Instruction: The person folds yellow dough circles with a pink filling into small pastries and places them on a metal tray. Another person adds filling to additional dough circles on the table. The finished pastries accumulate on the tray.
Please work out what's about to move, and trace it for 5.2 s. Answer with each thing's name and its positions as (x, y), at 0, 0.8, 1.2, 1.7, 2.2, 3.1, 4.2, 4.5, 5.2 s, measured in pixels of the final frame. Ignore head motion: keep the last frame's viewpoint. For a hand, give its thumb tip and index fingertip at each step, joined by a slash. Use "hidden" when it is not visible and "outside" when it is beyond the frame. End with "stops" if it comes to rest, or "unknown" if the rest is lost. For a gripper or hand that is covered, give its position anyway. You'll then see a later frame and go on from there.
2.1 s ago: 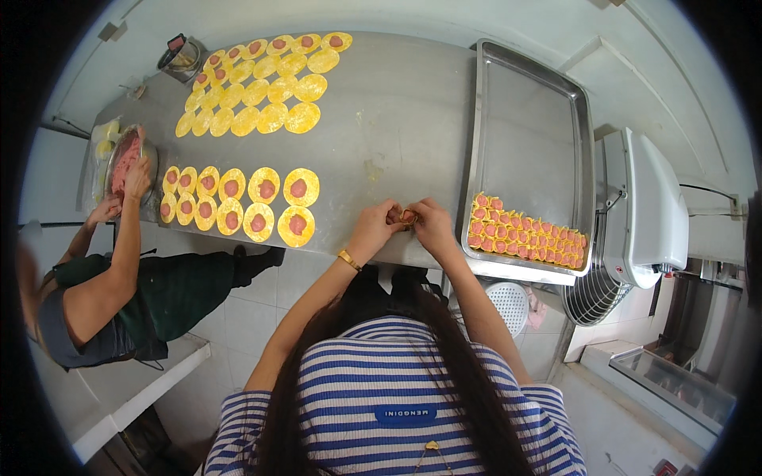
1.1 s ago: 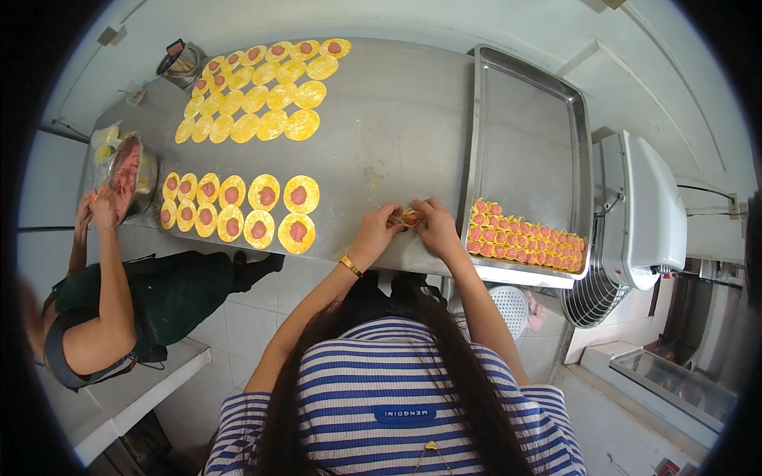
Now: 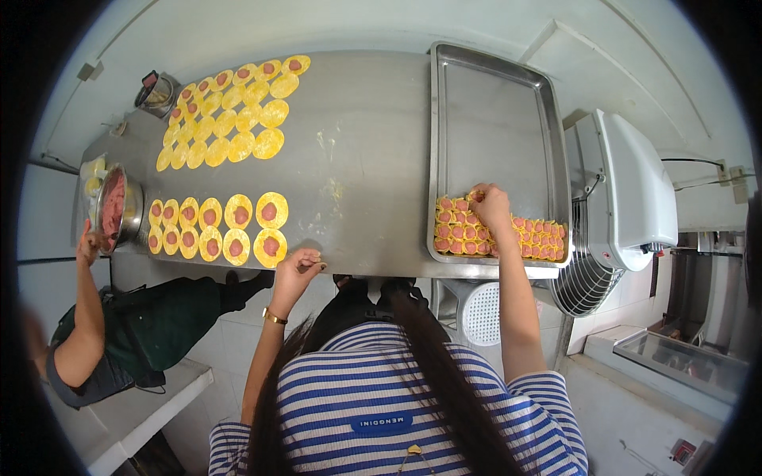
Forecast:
yellow dough pastry with pink filling: (270, 246) (270, 246) (270, 246) (270, 246) (286, 241) (343, 223) (354, 234) (360, 235) (361, 233)
left hand: (320, 267)/(316, 256) (303, 280)/(298, 270) (298, 279)/(293, 272) (264, 265)/(257, 264) (289, 257)/(281, 256) (337, 233)/(336, 218) (353, 243)/(349, 240) (362, 245)/(356, 239) (367, 242)/(356, 233)
right hand: (473, 202)/(474, 189) (481, 208)/(468, 199) (481, 207)/(471, 198) (483, 198)/(470, 178) (308, 237)/(307, 228) (357, 225)/(353, 216) (374, 240)/(367, 224) (376, 235)/(371, 224) (374, 231)/(365, 223)

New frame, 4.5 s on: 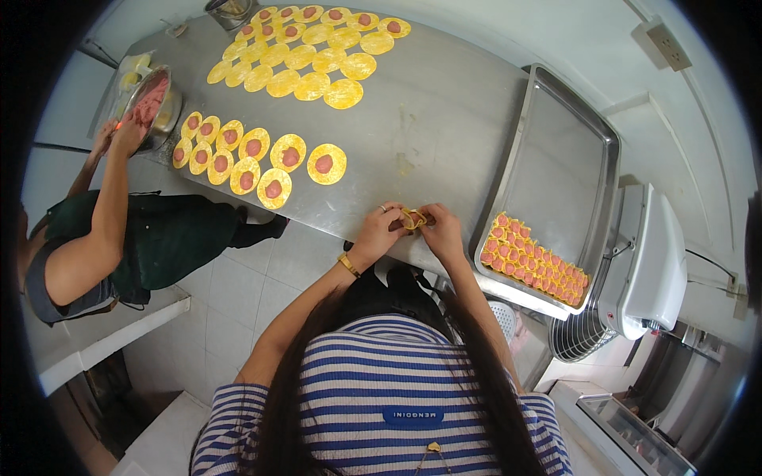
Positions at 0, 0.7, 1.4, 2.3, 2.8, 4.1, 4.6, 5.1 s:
yellow dough pastry with pink filling: (412, 220) (414, 218) (412, 217) (418, 214) (418, 213) (532, 224) (532, 233) (531, 234)
left hand: (406, 229)/(402, 222) (411, 228)/(403, 215) (412, 227)/(405, 214) (412, 223)/(410, 210) (413, 218)/(412, 204) (312, 183)/(303, 187) (312, 182)/(303, 187) (312, 182)/(299, 182)
right hand: (421, 224)/(420, 211) (423, 219)/(418, 209) (420, 224)/(411, 207) (434, 221)/(428, 207) (428, 222)/(422, 200) (528, 233)/(532, 217) (532, 237)/(527, 223) (533, 237)/(524, 225)

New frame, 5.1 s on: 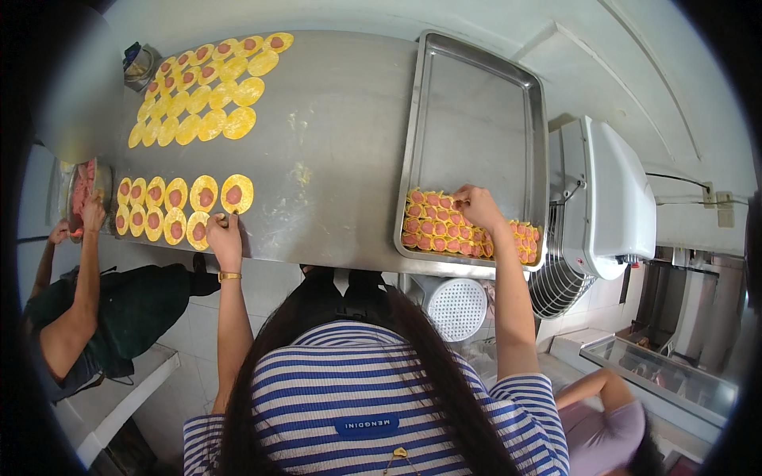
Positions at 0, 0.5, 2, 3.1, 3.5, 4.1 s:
yellow dough pastry with pink filling: (236, 194) (236, 194) (272, 200) (277, 203) (293, 217) (300, 218)
left hand: (234, 214)/(224, 217) (233, 215)/(232, 219) (276, 198)/(273, 193) (277, 214)/(275, 202) (301, 223)/(295, 216) (310, 229)/(302, 216)
right hand: (465, 204)/(453, 195) (464, 208)/(457, 202) (305, 190)/(301, 181) (309, 207)/(306, 195) (320, 218)/(313, 199) (324, 218)/(314, 206)

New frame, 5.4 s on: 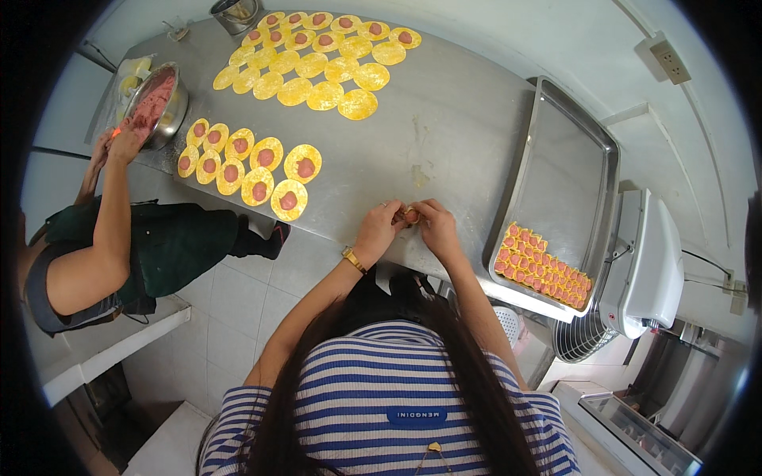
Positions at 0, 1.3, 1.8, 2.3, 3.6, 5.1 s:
yellow dough pastry with pink filling: (410, 215) (547, 237) (548, 245) (547, 247) stops
yellow dough pastry with pink filling: (288, 200) (288, 200) (288, 200) (288, 200) (288, 198) (430, 215)
left hand: (407, 220)/(402, 210) (262, 204)/(256, 209) (260, 206)/(252, 209) (265, 206)/(257, 210) (266, 205)/(271, 198) (412, 215)/(417, 204)
right hand: (421, 219)/(413, 203) (539, 241)/(540, 231) (540, 247)/(537, 239) (546, 250)/(539, 237) (551, 252)/(542, 235) (435, 218)/(433, 207)

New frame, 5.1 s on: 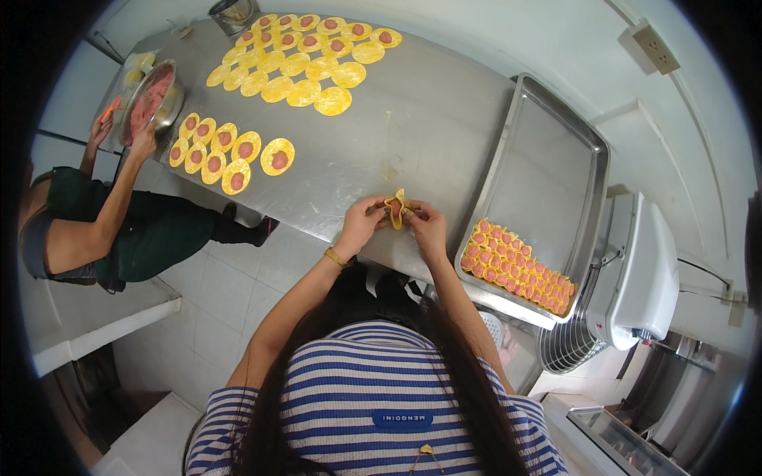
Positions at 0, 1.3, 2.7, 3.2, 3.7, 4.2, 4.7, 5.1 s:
yellow dough pastry with pink filling: (396, 208) (400, 225) (404, 218) (404, 214) (405, 211) (475, 209) (534, 244) (532, 250)
left hand: (382, 210)/(389, 199) (398, 228)/(392, 219) (403, 226)/(395, 216) (400, 219)/(397, 208) (403, 219)/(400, 207) (264, 186)/(259, 186) (267, 170)/(258, 177) (267, 170)/(258, 176)
right hand: (406, 214)/(405, 203) (414, 227)/(408, 212) (414, 223)/(408, 206) (417, 223)/(412, 205) (413, 222)/(411, 204) (475, 223)/(478, 203) (534, 250)/(535, 236) (531, 255)/(527, 243)

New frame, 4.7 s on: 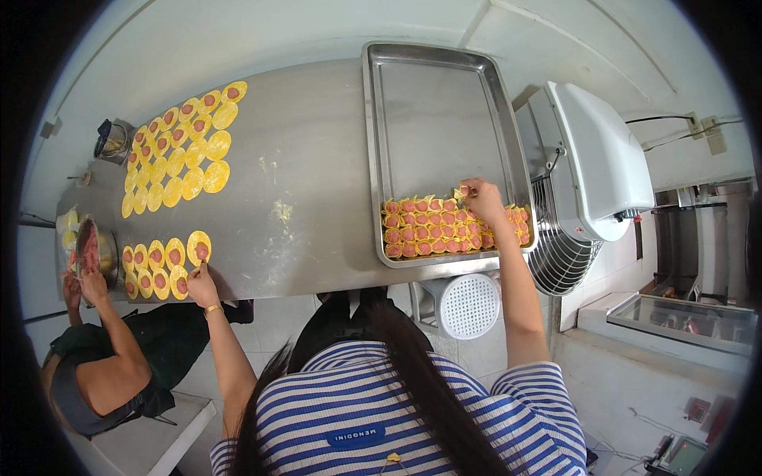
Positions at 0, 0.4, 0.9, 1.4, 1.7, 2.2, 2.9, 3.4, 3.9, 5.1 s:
yellow dough pastry with pink filling: (200, 249) (200, 249) (200, 249) (200, 249) (200, 249) (199, 254) (286, 240) (303, 244) (303, 244) (313, 251)
left hand: (202, 262)/(200, 271) (203, 261)/(200, 269) (203, 262)/(201, 270) (203, 259)/(199, 265) (205, 258)/(201, 264) (199, 264)/(200, 262) (278, 242)/(287, 232) (298, 251)/(300, 239) (303, 244)/(305, 238) (323, 255)/(313, 247)
right hand: (467, 198)/(461, 184) (466, 204)/(455, 195) (463, 205)/(452, 200) (461, 203)/(449, 195) (465, 204)/(453, 198) (473, 203)/(461, 195) (319, 218)/(314, 220) (326, 231)/(324, 229) (324, 239)/(320, 234) (338, 244)/(330, 230)

